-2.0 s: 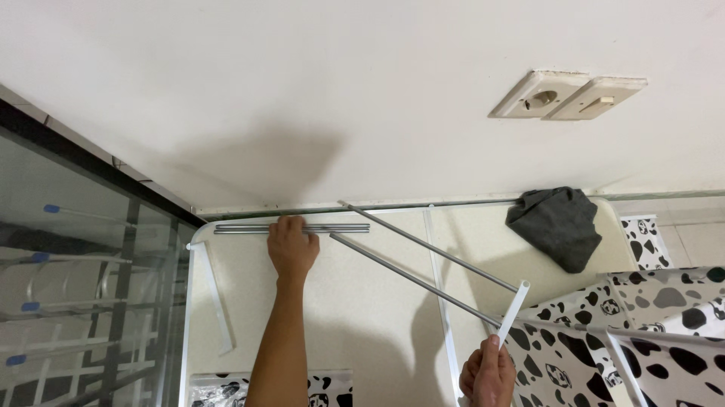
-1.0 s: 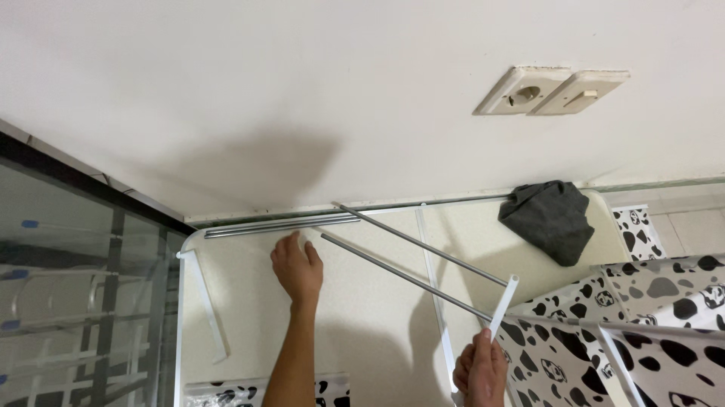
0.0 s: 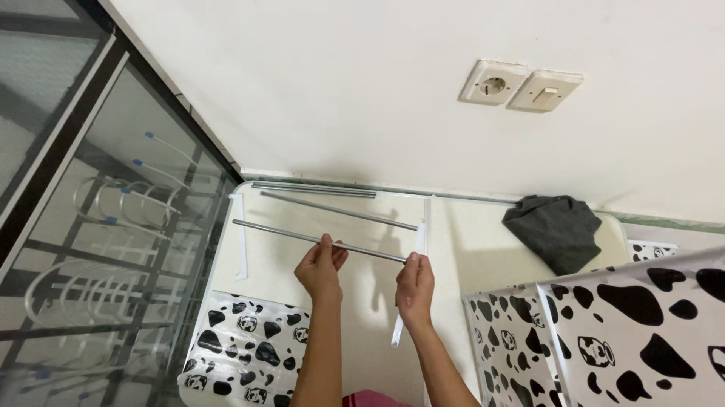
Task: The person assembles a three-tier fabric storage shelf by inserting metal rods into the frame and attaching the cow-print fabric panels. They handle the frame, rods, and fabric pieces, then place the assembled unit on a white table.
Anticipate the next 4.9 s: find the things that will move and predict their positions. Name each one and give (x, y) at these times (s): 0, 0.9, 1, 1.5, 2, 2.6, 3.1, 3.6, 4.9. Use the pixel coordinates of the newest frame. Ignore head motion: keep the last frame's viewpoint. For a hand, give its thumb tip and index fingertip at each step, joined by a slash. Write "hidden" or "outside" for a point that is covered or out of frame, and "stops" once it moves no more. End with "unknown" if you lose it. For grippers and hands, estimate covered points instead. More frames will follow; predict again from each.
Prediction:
thin metal rod: (319, 241) (302, 205) (302, 204) (301, 196) (301, 196) (301, 196) (301, 196) (301, 196) hidden
thin metal rod: (339, 210) (401, 205) (400, 205) (330, 215) (327, 222) (301, 215) (289, 203) (293, 194) (299, 189)
white plastic connector bar: (409, 284) (444, 289) (442, 289) (407, 295) (408, 301) (437, 293) (425, 301) stops
white plastic connector bar: (240, 236) (240, 236) (240, 236) (240, 236) (240, 236) (240, 236) (240, 236) (240, 236) (364, 232)
left hand: (322, 235)/(330, 241) (306, 197)/(307, 204) (307, 195)/(308, 204) (336, 223)/(341, 214) (332, 220)/(340, 225) (307, 212)/(312, 217) (298, 200)/(299, 210) (303, 195)/(306, 202) (367, 253)/(359, 253)
right hand: (420, 254)/(407, 270) (461, 271)/(446, 281) (460, 271)/(444, 281) (418, 263)/(403, 278) (413, 274)/(402, 287) (448, 270)/(434, 281) (442, 284)/(426, 294) (436, 281)/(420, 291) (424, 279)/(424, 278)

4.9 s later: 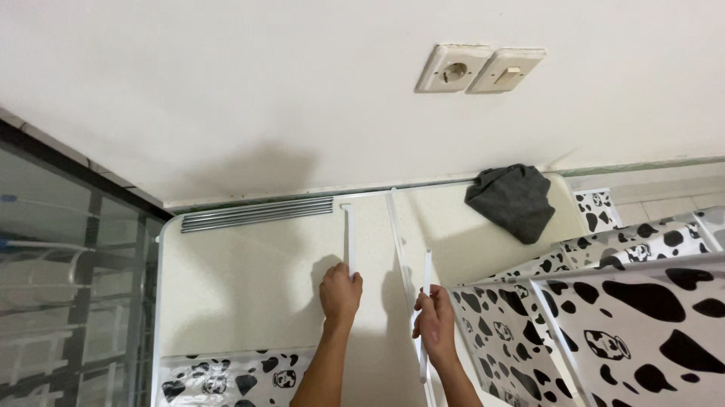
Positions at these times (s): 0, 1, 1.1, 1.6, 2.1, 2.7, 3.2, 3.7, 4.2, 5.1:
white plastic connector bar: (426, 315) (378, 248) (380, 246) (389, 213) (392, 248) (373, 240) stops
white plastic connector bar: (350, 256) (359, 242) stops
left hand: (355, 275)/(347, 277) (363, 270)/(356, 266) (364, 269)/(357, 264) (363, 269)/(357, 265) (365, 268)/(360, 264) (365, 266)/(359, 259) (363, 266)/(358, 258) (268, 360)/(245, 354) (279, 395)/(244, 395) (441, 343)/(431, 332)
right hand: (425, 294)/(422, 291) (380, 240)/(382, 236) (382, 240)/(380, 237) (390, 224)/(388, 220) (394, 258)/(397, 249) (382, 254)/(383, 242) (378, 249)/(382, 237) (337, 335)/(339, 310) (330, 353)/(318, 335) (479, 379)/(472, 353)

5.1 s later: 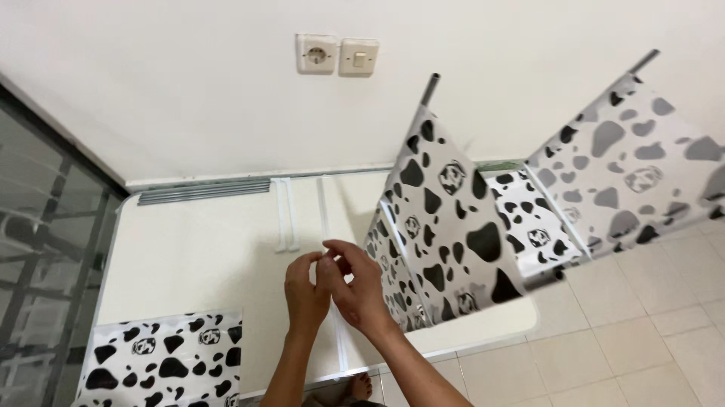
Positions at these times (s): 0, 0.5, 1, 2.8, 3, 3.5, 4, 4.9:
cow-print fabric panel: (451, 220) (451, 220) (444, 200) (167, 82) (177, 184) (195, 281) (190, 287) (177, 281)
left hand: (323, 262)/(319, 257) (440, 229)/(445, 215) (503, 161)/(510, 166) outside (67, 138)/(62, 129) (126, 284)/(123, 283) (130, 298)/(118, 285) (198, 293)/(173, 273)
right hand: (326, 261)/(324, 243) (619, 207)/(600, 197) (559, 198)/(535, 198) (274, 119)/(282, 103) (233, 178)/(234, 173) (231, 247)/(234, 241) (228, 254)/(231, 245) (267, 269)/(272, 257)

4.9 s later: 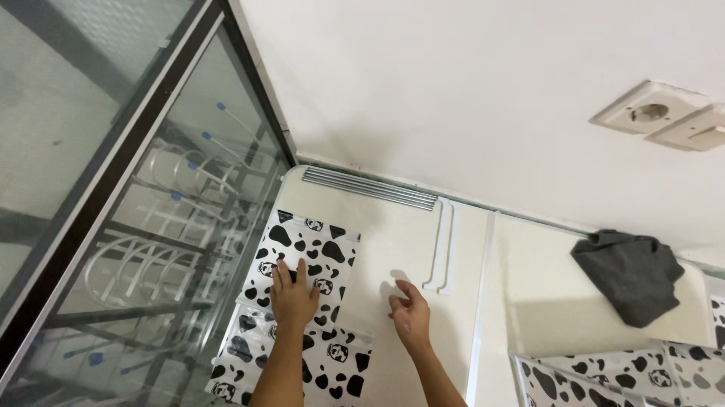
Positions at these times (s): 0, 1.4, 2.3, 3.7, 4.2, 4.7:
cow-print fabric panel: (301, 269) (295, 220) stops
left hand: (317, 289)/(300, 259) outside outside unknown

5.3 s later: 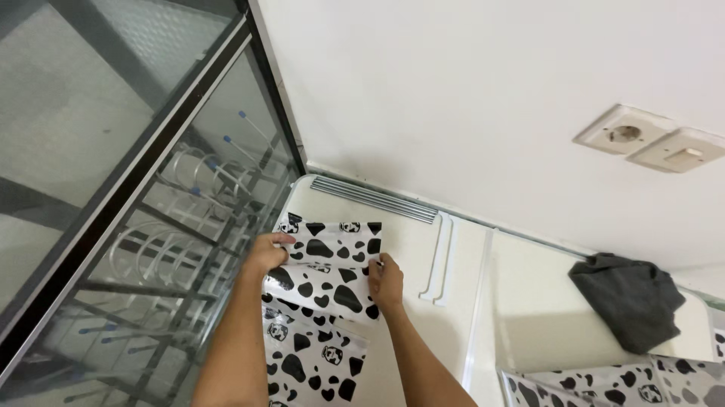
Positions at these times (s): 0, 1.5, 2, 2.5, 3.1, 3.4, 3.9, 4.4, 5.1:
cow-print fabric panel: (324, 275) (351, 324) stops
gray metal tube: outside outside outside outside outside outside outside outside (721, 352)
left hand: (284, 255)/(295, 239) (542, 334)/(534, 298) (659, 402)/(636, 349) (635, 394)/(604, 356) (638, 395)/(608, 358) (635, 393)/(607, 359) (639, 400)/(623, 373) (619, 391)/(637, 355) (615, 393)/(594, 357)
right hand: (373, 260)/(377, 263) outside outside outside outside outside outside outside/(663, 370) outside/(693, 391)

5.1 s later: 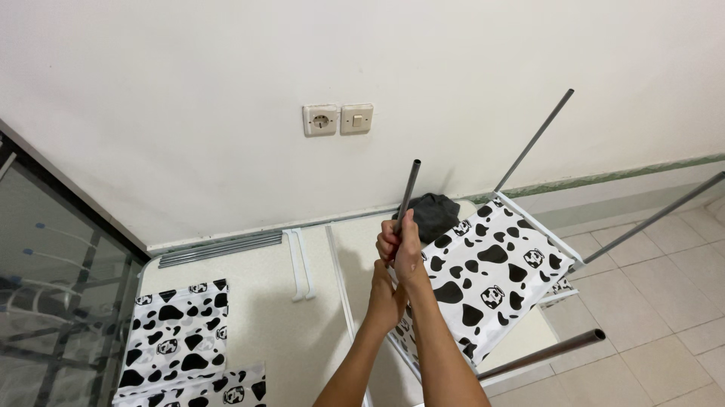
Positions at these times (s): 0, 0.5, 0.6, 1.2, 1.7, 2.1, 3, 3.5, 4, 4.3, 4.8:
gray metal tube: (402, 213) (407, 216) (405, 220) (407, 204) (410, 172) (338, 208) (305, 298) (326, 297) (322, 275) (322, 276) (347, 270)
left hand: (409, 277)/(393, 264) (410, 277)/(400, 249) (416, 275)/(403, 251) (413, 272)/(398, 263) (410, 267)/(382, 252) (359, 274)/(358, 260) (325, 338)/(324, 334) (340, 331)/(337, 330) (336, 308)/(335, 313) (335, 308)/(333, 314) (383, 286)/(383, 292)
right hand: (413, 209)/(401, 241) (407, 203)/(392, 215) (414, 200)/(395, 221) (429, 173)/(416, 211) (436, 149)/(410, 178) (344, 196)/(331, 195) (357, 326)/(355, 330) (376, 362)/(374, 370) (400, 382)/(396, 391) (400, 373)/(397, 381) (415, 318)/(402, 307)

